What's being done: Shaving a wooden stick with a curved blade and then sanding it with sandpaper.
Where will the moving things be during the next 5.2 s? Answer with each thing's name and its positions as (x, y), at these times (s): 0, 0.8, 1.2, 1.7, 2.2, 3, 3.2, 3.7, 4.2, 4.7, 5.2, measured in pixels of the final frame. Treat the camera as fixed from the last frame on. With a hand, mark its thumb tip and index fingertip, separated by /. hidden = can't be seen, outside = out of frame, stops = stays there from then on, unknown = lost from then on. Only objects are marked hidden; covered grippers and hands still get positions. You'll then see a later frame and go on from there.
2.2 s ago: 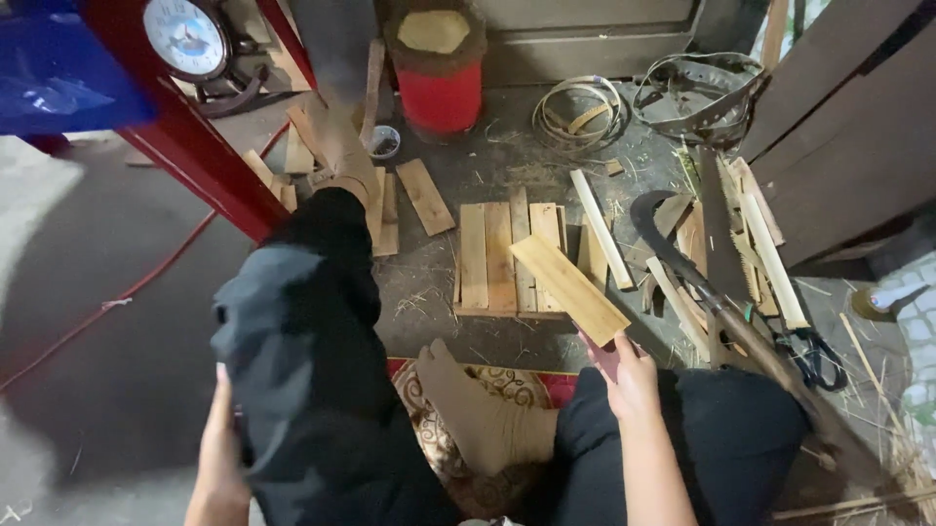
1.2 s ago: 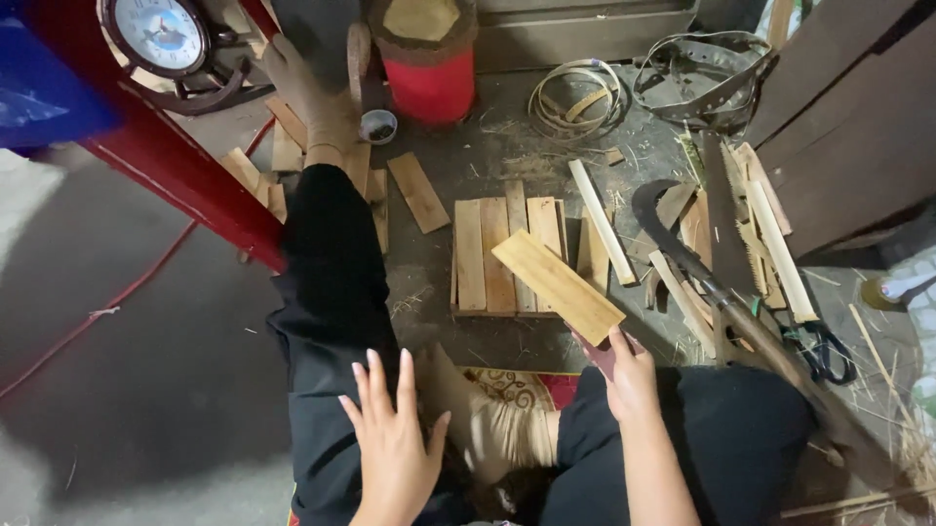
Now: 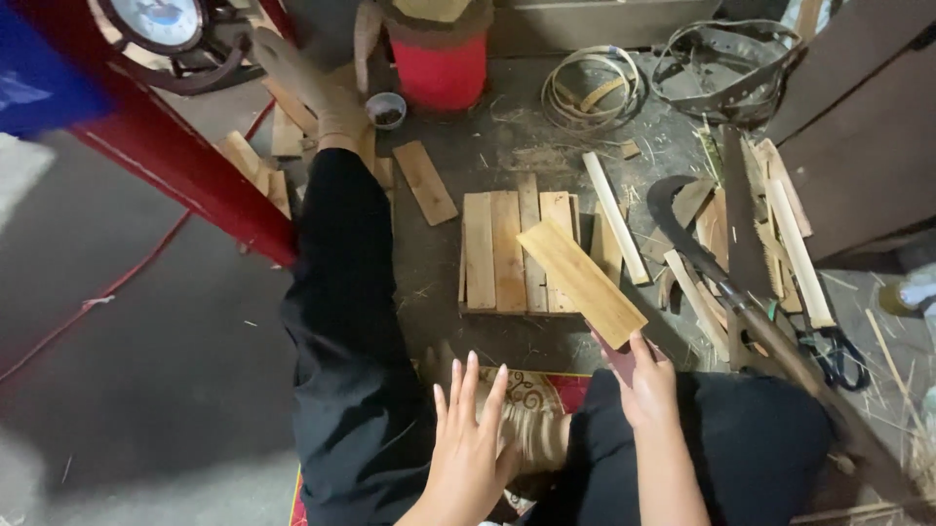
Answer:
flat yellowish wooden slat: (582, 283) (518, 311) (519, 298) (523, 304) (551, 300) (556, 304) (557, 302) (556, 299) (544, 304) (528, 314) (519, 322)
small maroon sandpaper piece: (620, 359) (556, 383) (601, 285) (579, 277) (585, 274) (582, 287) (577, 289) (577, 276) (564, 285) (545, 295) (535, 319)
left hand: (514, 450)/(504, 372) (498, 352)/(507, 347) (482, 335)/(488, 325) (507, 330)/(513, 335) (539, 339)/(537, 321) (545, 353)/(541, 326) (547, 353)/(545, 325) (543, 353)/(540, 324) (534, 353)/(534, 328) (516, 343)/(513, 336) (503, 344)/(505, 347)
right hand: (635, 335)/(619, 329) (565, 377)/(546, 371) (608, 299)/(609, 274) (585, 287)/(584, 262) (585, 285)/(587, 260) (580, 296)/(587, 271) (576, 300)/(586, 271) (573, 294)/(581, 264) (562, 306)/(565, 275) (529, 317)/(536, 287) (645, 426)/(657, 405)

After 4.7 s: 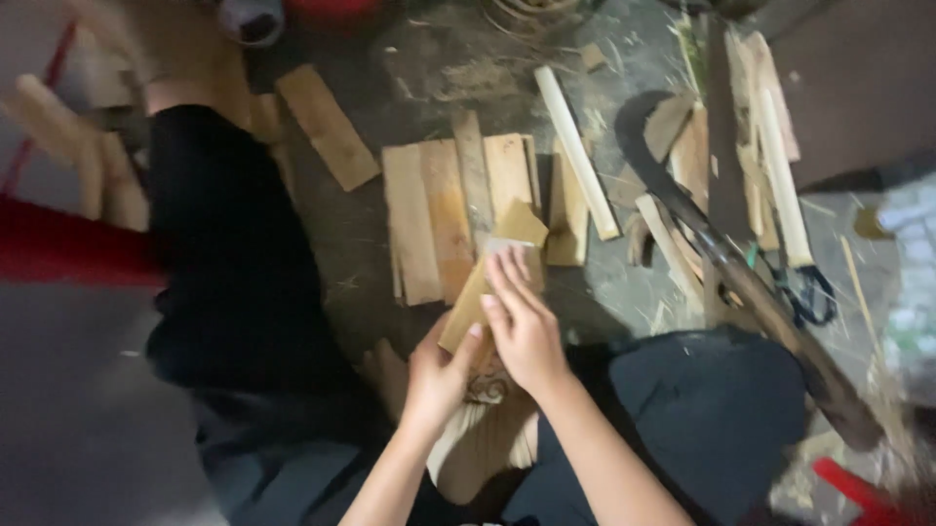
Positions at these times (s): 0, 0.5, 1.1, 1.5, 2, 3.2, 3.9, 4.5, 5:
flat yellowish wooden slat: (486, 285) (475, 293) (466, 297) (467, 286) (479, 283) (517, 293) (502, 282) (483, 293) (483, 290)
small maroon sandpaper piece: (506, 263) (495, 286) (489, 285) (489, 276) (500, 263) (529, 277) (531, 276) (515, 300) (498, 293)
left hand: (473, 330)/(470, 312) (457, 331)/(462, 323) (451, 329)/(456, 319) (452, 322)/(453, 310) (456, 320)/(468, 312) (513, 366)/(505, 296) (502, 367)/(480, 295) (495, 360)/(471, 292) (476, 339)/(471, 289)
right hand: (487, 294)/(492, 254) (630, 403)/(643, 372) (774, 365)/(797, 363) (628, 344)/(648, 287) (529, 297)/(507, 250) (536, 284)/(530, 248) (546, 278)/(529, 249) (499, 299)/(498, 262) (504, 301)/(493, 266)

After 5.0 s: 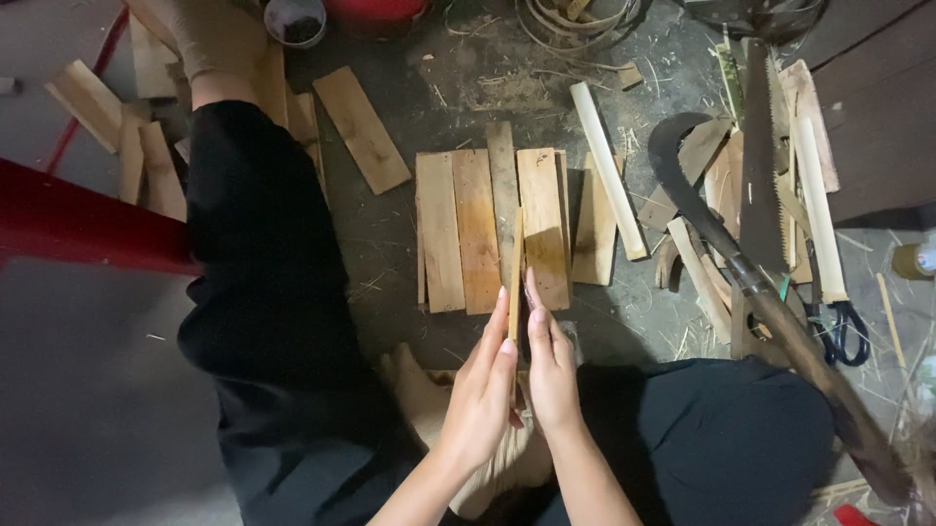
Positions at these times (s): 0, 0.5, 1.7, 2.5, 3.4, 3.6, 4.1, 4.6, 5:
flat yellowish wooden slat: (516, 300) (512, 296) (503, 294) (504, 300) (499, 310) (506, 283) (504, 306) (515, 297) (525, 312)
small maroon sandpaper piece: (531, 304) (521, 316) (508, 308) (534, 321) (538, 290) (539, 322) (540, 329) (569, 310) (581, 310)
left hand: (508, 349)/(504, 298) (503, 344)/(503, 293) (486, 337)/(491, 288) (481, 327)/(487, 280) (478, 332)/(488, 291) (510, 350)/(500, 290) (493, 342)/(467, 317) (496, 346)/(508, 328) (499, 377)/(514, 340)
right hand: (538, 312)/(526, 276) (522, 326)/(519, 286) (514, 317)/(512, 277) (543, 332)/(542, 291) (550, 297)/(536, 266) (560, 311)/(526, 287) (540, 319)/(526, 292) (584, 310)/(575, 274) (579, 310)/(565, 270)

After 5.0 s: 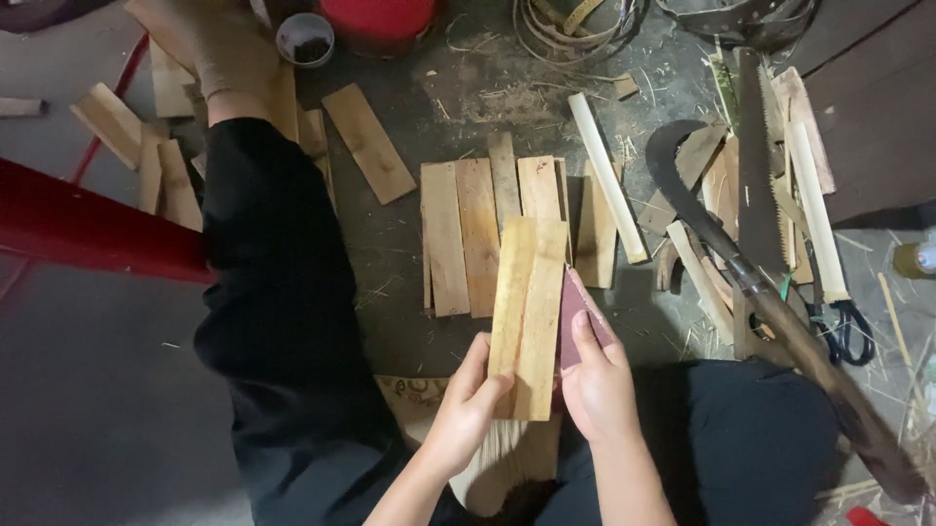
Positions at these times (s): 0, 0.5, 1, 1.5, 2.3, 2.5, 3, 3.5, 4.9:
flat yellowish wooden slat: (526, 319) (518, 321) (521, 323) (516, 315) (549, 317) (554, 315) (548, 336) (590, 342) (591, 357)
small maroon sandpaper piece: (581, 316) (564, 317) (571, 278) (571, 279) (600, 311) (608, 310) (593, 310) (599, 292) (602, 309)
left hand: (503, 382)/(517, 347) (493, 385)/(507, 322) (484, 350)/(517, 327) (510, 358)/(505, 314) (552, 391)/(547, 324) (561, 391)/(550, 325) (539, 378)/(525, 335) (565, 398)/(553, 346) (562, 409)/(558, 354)
right hand: (578, 316)/(565, 277) (563, 329)/(562, 286) (569, 304)/(575, 257) (569, 298)/(574, 255) (632, 303)/(601, 289) (616, 305)/(596, 287) (618, 300)/(585, 286) (662, 303)/(623, 293) (659, 305)/(619, 303)

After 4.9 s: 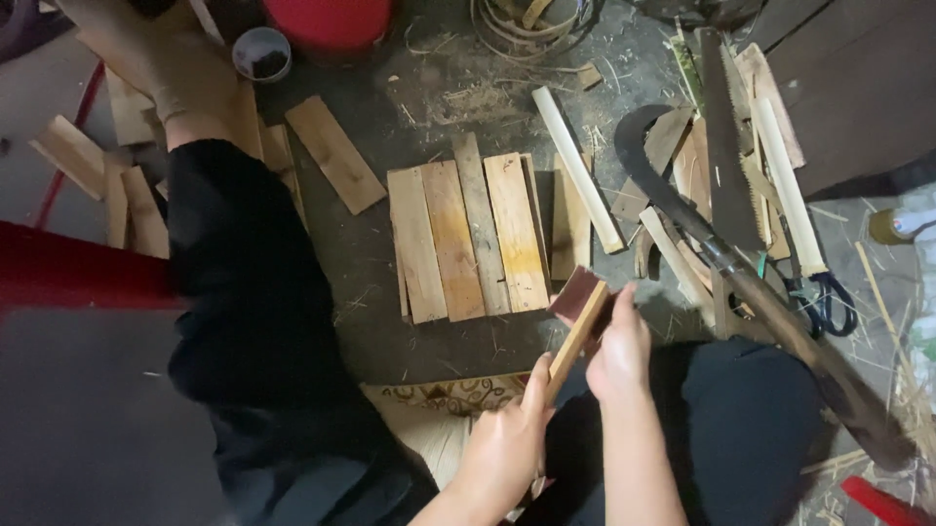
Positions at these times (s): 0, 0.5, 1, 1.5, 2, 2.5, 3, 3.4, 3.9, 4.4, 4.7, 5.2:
flat yellowish wooden slat: (569, 351) (561, 351) (560, 344) (538, 353) (485, 331) (487, 322) (475, 307) (483, 314) (491, 320) (512, 311) (522, 335) (516, 343)
small maroon sandpaper piece: (579, 301) (571, 300) (568, 296) (626, 286) (596, 288) (591, 289) (536, 295) (541, 297) (549, 294) (574, 315) (582, 313) (572, 307)
left hand: (544, 405)/(536, 350) (541, 406)/(526, 359) (532, 403)/(523, 353) (517, 397)/(511, 361) (488, 356)/(469, 322) (490, 354)/(474, 316) (468, 341)/(467, 303) (440, 339)/(497, 331) (456, 342)/(496, 327) (514, 375)/(497, 320) (457, 350)/(463, 339) (470, 353)/(538, 370)
right hand: (634, 292)/(597, 294) (630, 289)/(586, 289) (630, 282)/(577, 269) (679, 280)/(632, 256) (630, 287)/(596, 280) (621, 287)/(588, 282) (559, 290)/(536, 262) (562, 293)/(531, 275) (577, 292)/(538, 286) (565, 304)/(543, 290) (572, 300)/(558, 289) (580, 297)/(560, 286)

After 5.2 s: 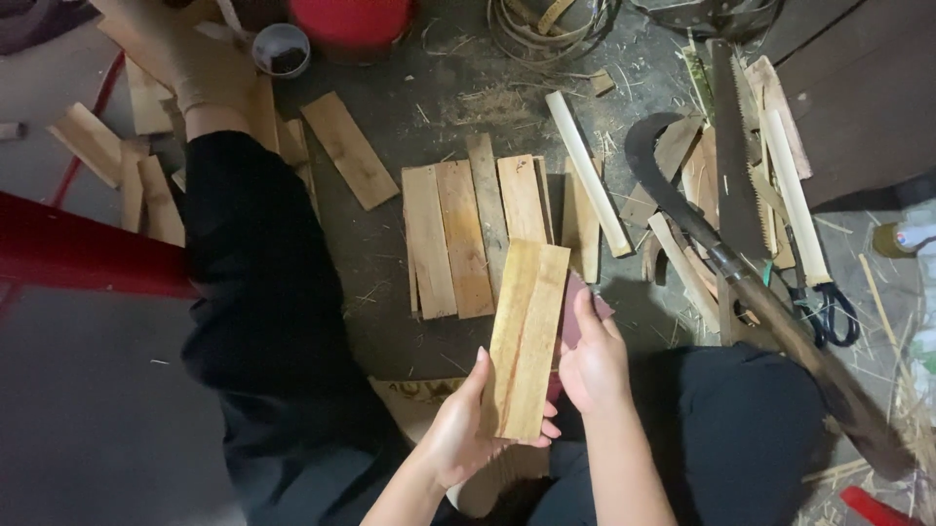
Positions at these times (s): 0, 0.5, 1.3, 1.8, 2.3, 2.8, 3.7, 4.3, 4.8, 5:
flat yellowish wooden slat: (525, 340) (552, 348) (594, 346) (584, 350) (456, 314) (460, 311) (518, 328) (531, 333) (523, 337) (527, 341)
small maroon sandpaper piece: (581, 307) (599, 295) (606, 285) (609, 281) (596, 283) (573, 282) (569, 290) (587, 313) (586, 297) (590, 305)
left hand: (480, 349)/(546, 368) (511, 363)/(552, 378) (563, 381)/(578, 369) (541, 375)/(557, 356) (427, 335)/(475, 344) (427, 329)/(473, 332) (490, 355)/(518, 344) (510, 366)/(505, 356) (517, 374)/(521, 355) (521, 376)/(523, 353)
right hand: (589, 298)/(569, 287) (623, 289)/(591, 273) (648, 292)/(627, 282) (646, 289)/(625, 280) (606, 291)/(586, 288) (568, 295)/(571, 260) (568, 303)/(561, 263) (565, 308)/(546, 277) (593, 298)/(573, 293) (589, 297)/(572, 278)

